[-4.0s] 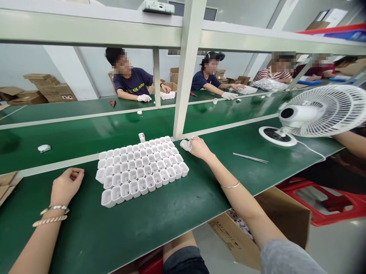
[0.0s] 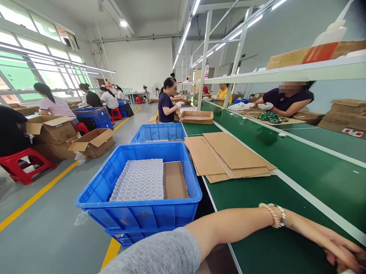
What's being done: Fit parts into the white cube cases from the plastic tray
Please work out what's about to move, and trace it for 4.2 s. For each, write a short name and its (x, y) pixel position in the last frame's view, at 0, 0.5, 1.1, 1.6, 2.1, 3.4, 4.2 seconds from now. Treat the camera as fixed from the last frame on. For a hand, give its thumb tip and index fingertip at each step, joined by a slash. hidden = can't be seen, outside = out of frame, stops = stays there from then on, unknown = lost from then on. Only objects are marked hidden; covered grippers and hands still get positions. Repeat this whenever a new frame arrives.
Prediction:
white cube case: (349, 272) outside outside outside outside hidden hidden
left hand: (347, 268)/outside (359, 273)/outside outside outside outside unknown

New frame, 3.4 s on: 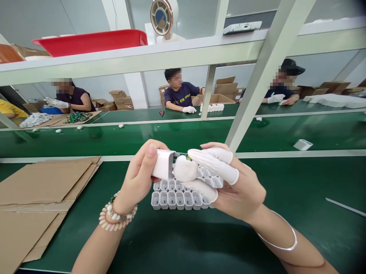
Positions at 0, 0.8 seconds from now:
small circuit board part with white pad: (184, 167) (175, 165)
right hand: (184, 185)/(192, 158) (181, 178)/(184, 156)

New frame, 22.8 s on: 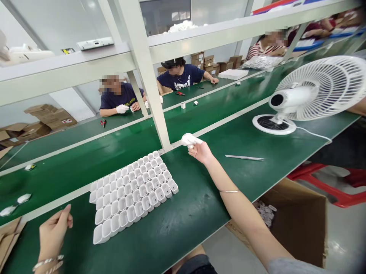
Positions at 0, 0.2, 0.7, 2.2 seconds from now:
left hand: (71, 205)/(69, 221) (80, 205)/(79, 217) (87, 205)/(85, 216) unknown
right hand: (191, 139)/(194, 142) (188, 141)/(192, 144) (176, 154)/(183, 153) (194, 156)/(191, 157)

